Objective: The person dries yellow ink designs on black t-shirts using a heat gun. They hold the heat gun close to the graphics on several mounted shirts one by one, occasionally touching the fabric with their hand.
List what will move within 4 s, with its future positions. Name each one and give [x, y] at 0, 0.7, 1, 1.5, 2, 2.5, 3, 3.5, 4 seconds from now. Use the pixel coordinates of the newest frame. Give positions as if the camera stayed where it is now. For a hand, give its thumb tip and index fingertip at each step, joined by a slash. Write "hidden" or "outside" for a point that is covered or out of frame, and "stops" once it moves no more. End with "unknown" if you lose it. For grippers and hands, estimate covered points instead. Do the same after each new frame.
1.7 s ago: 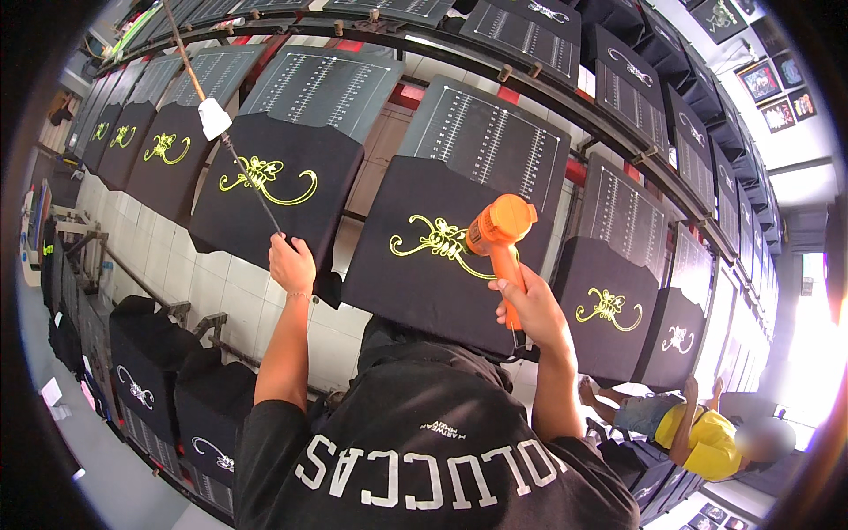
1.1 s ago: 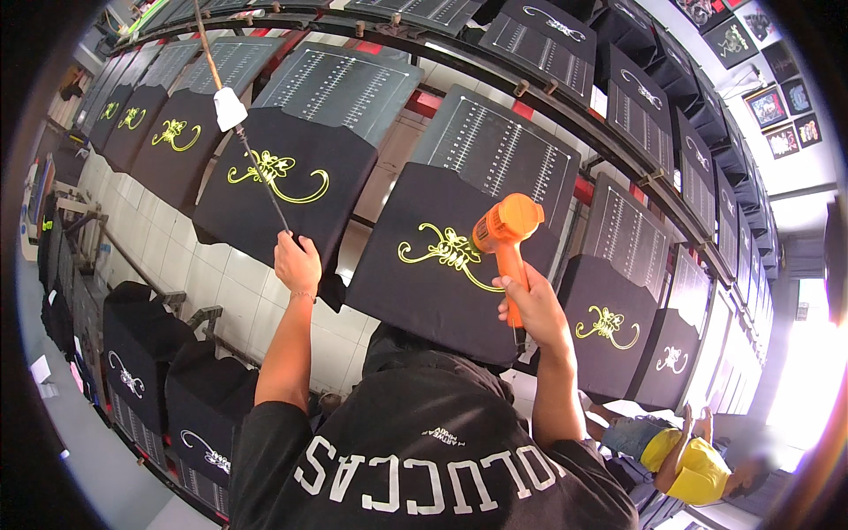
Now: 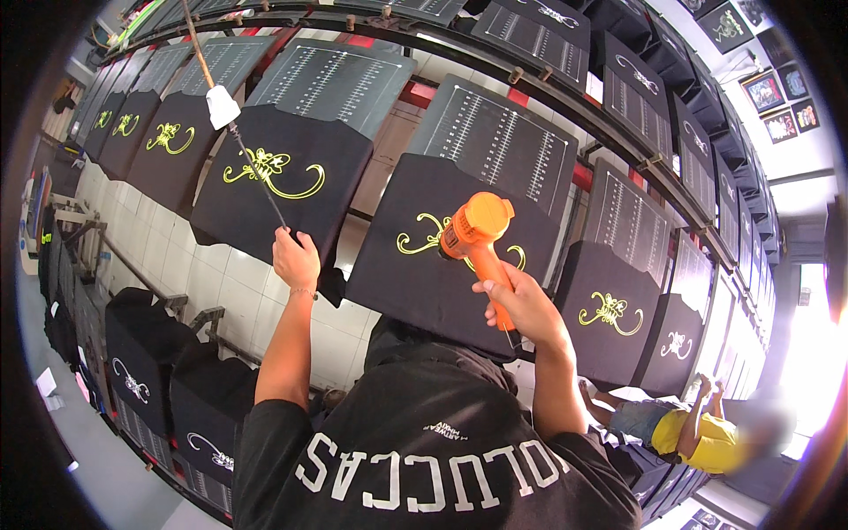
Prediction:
left hand: [299, 232]/[288, 232] [298, 233]/[287, 230] [297, 233]/[287, 231] [296, 234]/[287, 232] [296, 235]/[286, 232] [295, 236]/[285, 233] [294, 236]/[284, 233] [292, 236]/[283, 234] [465, 303]/[451, 299]
right hand: [486, 281]/[481, 266] [497, 301]/[497, 289] [502, 308]/[505, 291] [520, 316]/[520, 303] [537, 308]/[537, 297] [548, 292]/[546, 283] [538, 282]/[537, 271] [552, 290]/[549, 282] [626, 346]/[618, 337]

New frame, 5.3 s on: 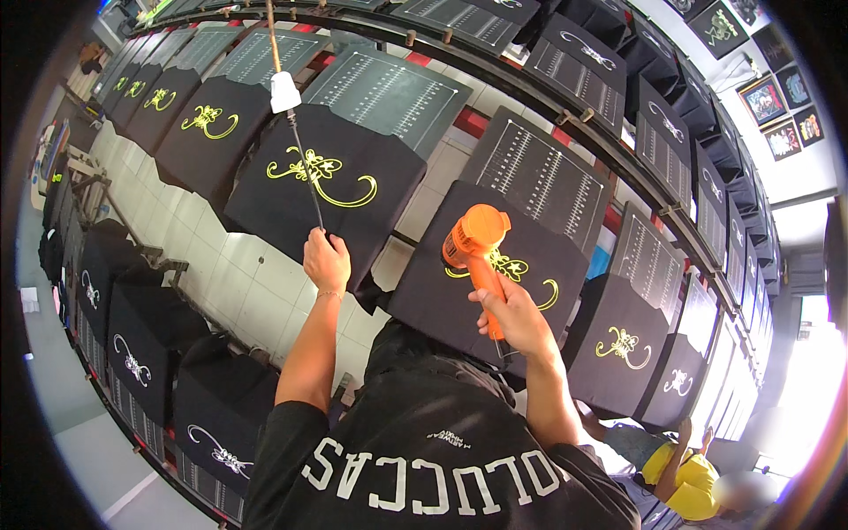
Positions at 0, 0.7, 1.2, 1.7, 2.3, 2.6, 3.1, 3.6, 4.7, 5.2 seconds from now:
right hand: [478, 293]/[476, 286] [489, 308]/[489, 296] [520, 297]/[517, 285] [518, 283]/[513, 273] [511, 277]/[508, 267] [524, 297]/[520, 284] [524, 281]/[521, 275] [531, 295]/[527, 286] [536, 296]/[531, 290] [538, 309]/[536, 301]

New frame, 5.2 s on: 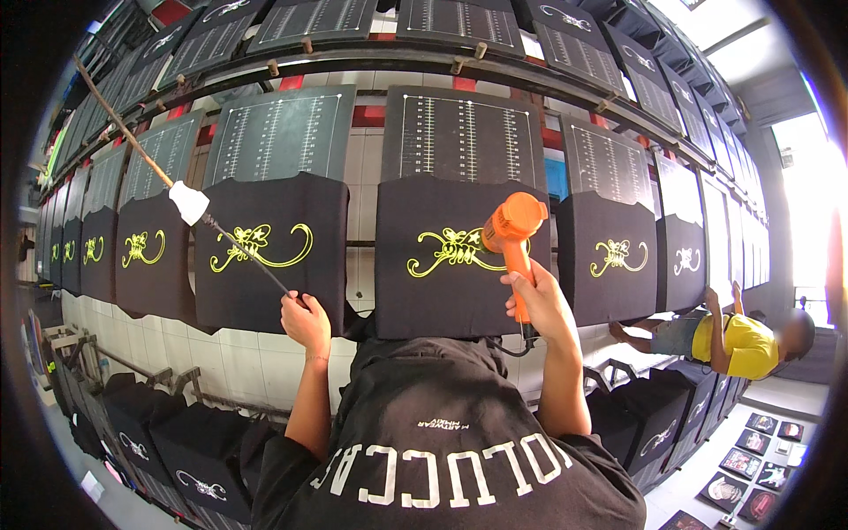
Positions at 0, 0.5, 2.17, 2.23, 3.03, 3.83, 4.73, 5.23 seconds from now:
right hand: [512, 274]/[509, 264] [485, 285]/[482, 269] [504, 292]/[502, 283] [506, 293]/[504, 283] [529, 301]/[526, 288] [558, 282]/[553, 273] [560, 260]/[551, 247] [555, 264]/[547, 252]

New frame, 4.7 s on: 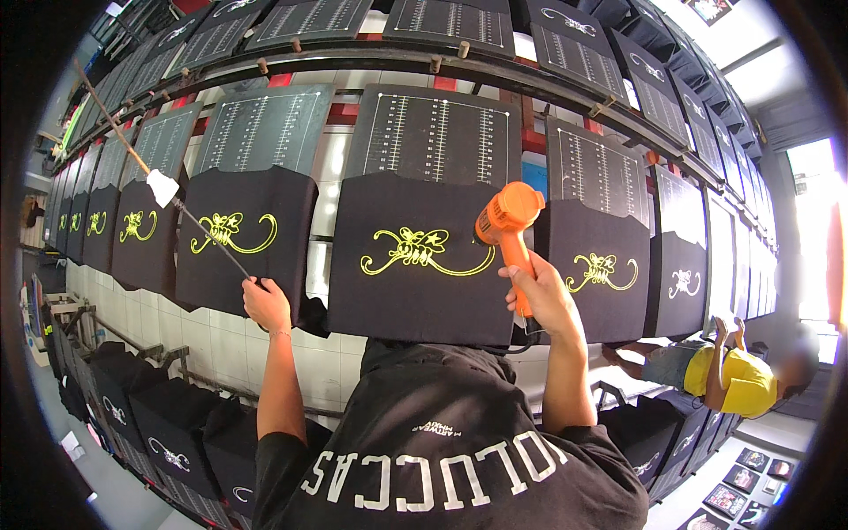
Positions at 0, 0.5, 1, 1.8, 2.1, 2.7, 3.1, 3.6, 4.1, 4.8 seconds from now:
left hand: [261, 280]/[254, 281] [261, 280]/[254, 280] [262, 280]/[255, 281] [269, 289]/[262, 290] [340, 297]/[327, 296] [448, 294]/[432, 293] stops
right hand: [512, 268]/[507, 255] [504, 273]/[502, 259] [519, 278]/[517, 268] [488, 310]/[482, 287] [593, 322]/[580, 301] [630, 320]/[624, 319] [626, 319]/[621, 317] [622, 318]/[618, 316] [629, 327]/[625, 324] [637, 295]/[630, 293]

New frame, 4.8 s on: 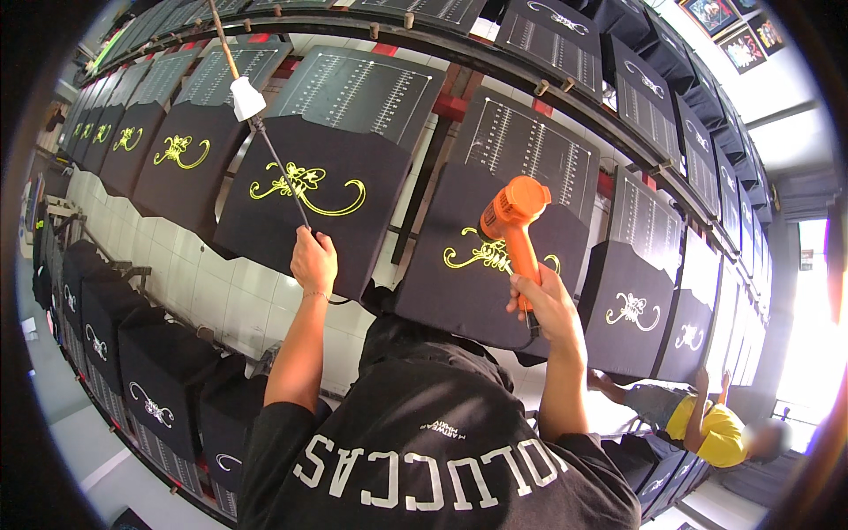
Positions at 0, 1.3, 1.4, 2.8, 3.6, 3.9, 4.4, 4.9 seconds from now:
left hand: [318, 232]/[307, 230] [317, 233]/[307, 231] [317, 233]/[307, 231] [316, 234]/[305, 234] [435, 307]/[448, 325] [418, 271]/[444, 287] [413, 265]/[421, 275] [361, 233]/[362, 225]
right hand: [514, 277]/[513, 277] [522, 302]/[522, 303] [522, 299]/[522, 301] [533, 287]/[532, 288] [527, 307]/[525, 308] [534, 314]/[533, 315] [539, 285]/[537, 287] [544, 286]/[544, 290]

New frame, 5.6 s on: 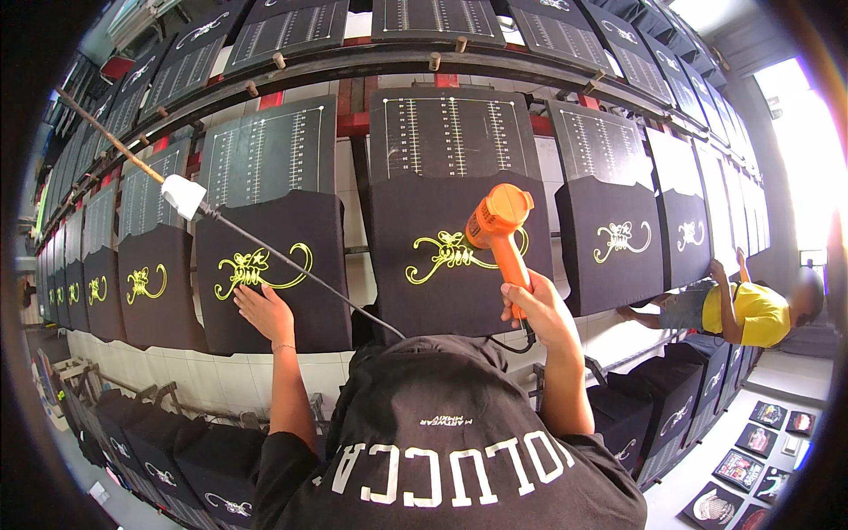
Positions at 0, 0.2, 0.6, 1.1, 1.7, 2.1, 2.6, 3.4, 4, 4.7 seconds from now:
left hand: [263, 284]/[240, 285] [273, 285]/[249, 285] [299, 289]/[271, 279] [387, 273]/[364, 245] [439, 279]/[428, 243] [435, 278]/[426, 242] [429, 278]/[420, 242] [418, 314]/[412, 277] [377, 351]/[379, 321] [536, 511]/[554, 502]
right hand: [504, 285]/[506, 287] [509, 289]/[510, 291] [500, 303]/[501, 302] [514, 312]/[515, 309] [537, 312]/[537, 313] [548, 300]/[547, 303] [553, 281]/[552, 286] [542, 272]/[540, 276] [549, 267]/[547, 272] [528, 315]/[523, 315]

